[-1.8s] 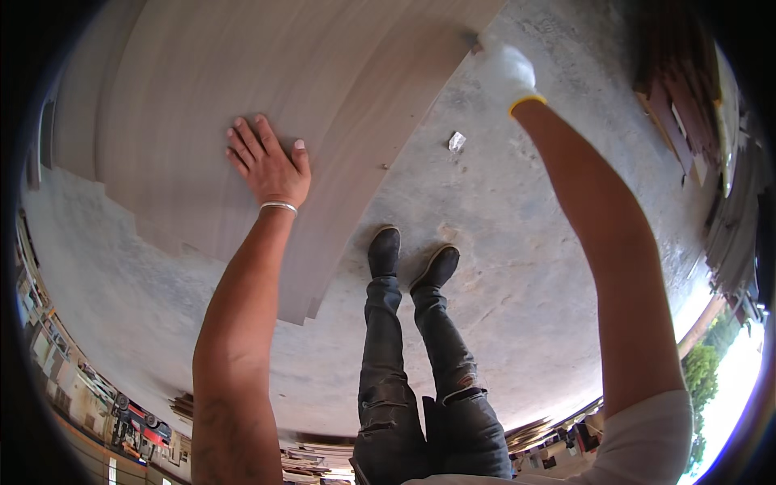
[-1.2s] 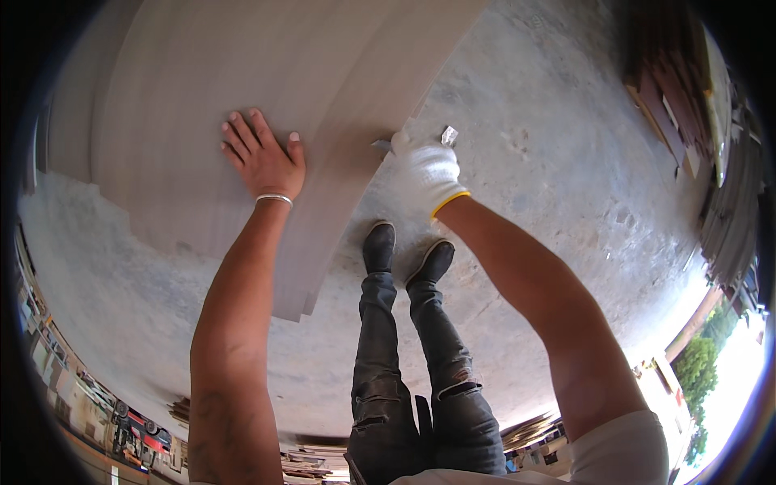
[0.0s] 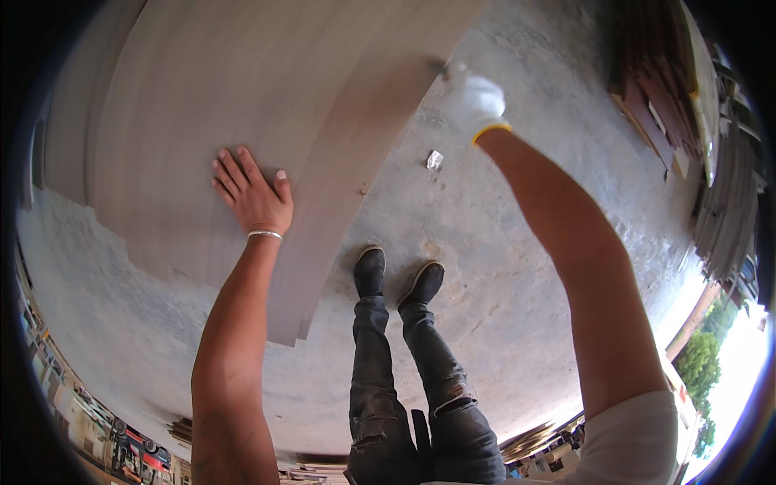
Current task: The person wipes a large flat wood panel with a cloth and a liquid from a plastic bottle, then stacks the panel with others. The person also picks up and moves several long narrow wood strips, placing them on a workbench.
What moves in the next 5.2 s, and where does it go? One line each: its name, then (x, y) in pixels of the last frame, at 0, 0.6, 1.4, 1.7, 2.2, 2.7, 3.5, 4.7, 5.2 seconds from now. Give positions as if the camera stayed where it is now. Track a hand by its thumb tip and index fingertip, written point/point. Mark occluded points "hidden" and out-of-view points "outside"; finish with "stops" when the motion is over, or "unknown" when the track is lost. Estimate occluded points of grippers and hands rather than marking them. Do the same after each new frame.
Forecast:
small trimming knife: (445, 70) (449, 67) (409, 119) (372, 179) (352, 207) (331, 248) (306, 295) (370, 322) (311, 334)
right hand: (447, 91)/(454, 76) (451, 81)/(458, 69) (415, 139)/(423, 127) (387, 196)/(390, 184) (367, 226)/(368, 217) (345, 264)/(346, 256) (321, 309)/(322, 301) (371, 333)/(367, 328) (305, 340)/(304, 335)

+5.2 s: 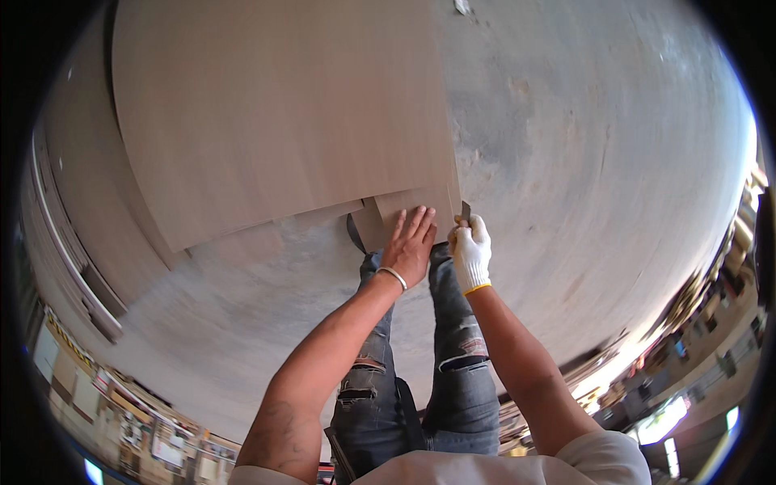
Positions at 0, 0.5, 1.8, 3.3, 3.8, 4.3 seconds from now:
small trimming knife: (464, 215) (445, 177) (354, 188) (367, 184) (339, 191) (289, 201)
left hand: (424, 244)/(435, 223) (191, 171)/(166, 138) (207, 174)/(185, 127) (213, 178)/(188, 130) (214, 178)/(189, 130) unknown
right hand: (462, 225)/(457, 220) (447, 189)/(449, 185) (356, 206)/(361, 196) (366, 196)/(374, 195) (337, 208)/(345, 203) (291, 219)/(297, 214)

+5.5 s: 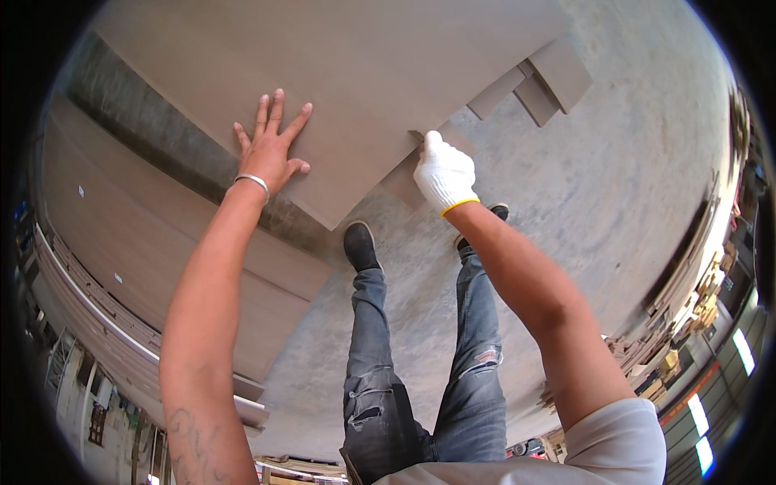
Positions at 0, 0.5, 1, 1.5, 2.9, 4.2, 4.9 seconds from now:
small trimming knife: (420, 138) (370, 187) (357, 201) (342, 222) (381, 194) (347, 229) (365, 226)
right hand: (428, 154)/(431, 148) (383, 202)/(385, 194) (368, 218)/(371, 210) (351, 236)/(352, 232) (382, 203)/(386, 201) (348, 236)/(354, 233) (368, 233)/(374, 231)

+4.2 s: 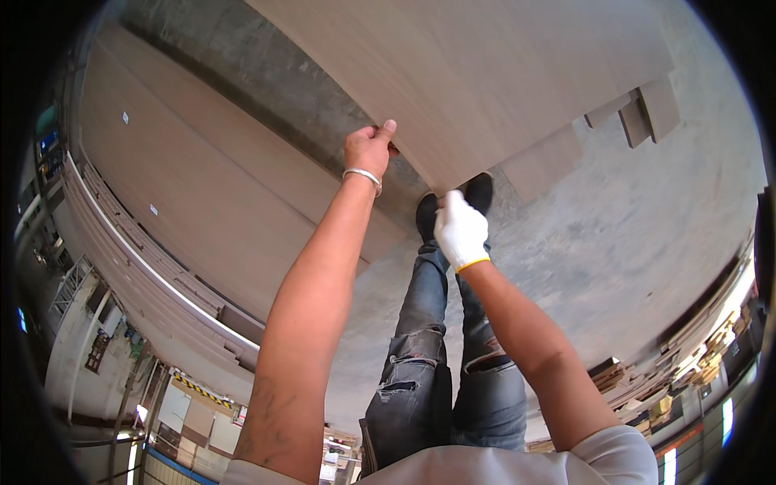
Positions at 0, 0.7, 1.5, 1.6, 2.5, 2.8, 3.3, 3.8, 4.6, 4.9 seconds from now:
small trimming knife: (441, 199) (463, 198) (326, 68) (291, 26) outside hidden outside outside hidden hidden
left hand: (394, 119)/(397, 134) (381, 138)/(385, 152) outside/(264, 7) outside (133, 69)/(139, 69) (118, 57)/(124, 55) (101, 37)/(105, 36) unknown
right hand: (441, 206)/(448, 205) (463, 207)/(468, 207) (335, 77)/(335, 85) (301, 39)/(293, 39) outside unknown

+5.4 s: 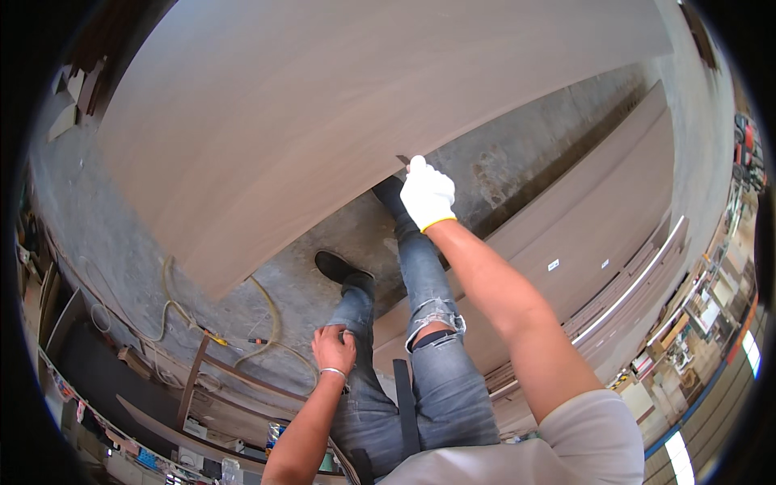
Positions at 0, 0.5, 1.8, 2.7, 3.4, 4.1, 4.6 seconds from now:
small trimming knife: (405, 162) (443, 140) (242, 281) (214, 433) (208, 454) stops
white cloth: hidden hidden outside outside outside outside (385, 448)
clear plastic bottle with green cap: hidden hidden (230, 472) (230, 472) (220, 463) (202, 446) (248, 446)
left hand: (347, 334)/(344, 329) (347, 345)/(346, 341) (328, 384)/(328, 381) (363, 403)/(364, 398) (277, 468)/(278, 473) (220, 483)/outside outside
right hand: (411, 170)/(418, 171) (444, 145)/(450, 146) (240, 283)/(248, 279) (213, 439)/(214, 429) outside outside (427, 458)/(416, 426)

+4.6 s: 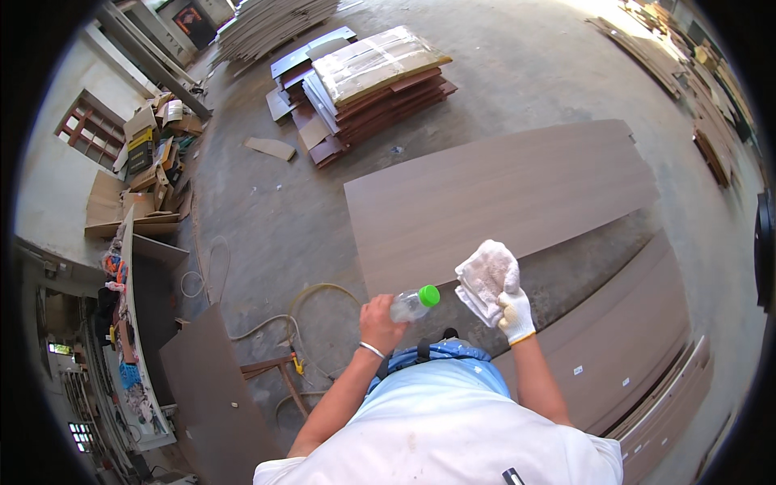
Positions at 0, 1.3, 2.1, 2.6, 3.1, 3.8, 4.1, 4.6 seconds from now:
white cloth: (486, 279) (399, 253) (440, 221) (363, 182) (349, 181) (359, 232) (368, 282) (381, 305)
clear plastic bottle with green cap: (407, 307) (334, 277) (360, 321) (391, 287) (392, 274) (391, 301) (393, 341) (418, 346)
left hand: (407, 321)/(396, 301) (335, 275)/(337, 269) (368, 310)/(354, 309) (398, 285)/(383, 285) (408, 279)/(393, 281) (401, 302)/(386, 305) (395, 334)/(386, 344) (424, 343)/(416, 354)
right hand: (497, 297)/(496, 276) (421, 240)/(389, 242) (449, 214)/(441, 214) (361, 186)/(359, 183) (349, 190)/(340, 187) (362, 237)/(354, 236) (366, 281)/(367, 285) (390, 310)/(382, 312)

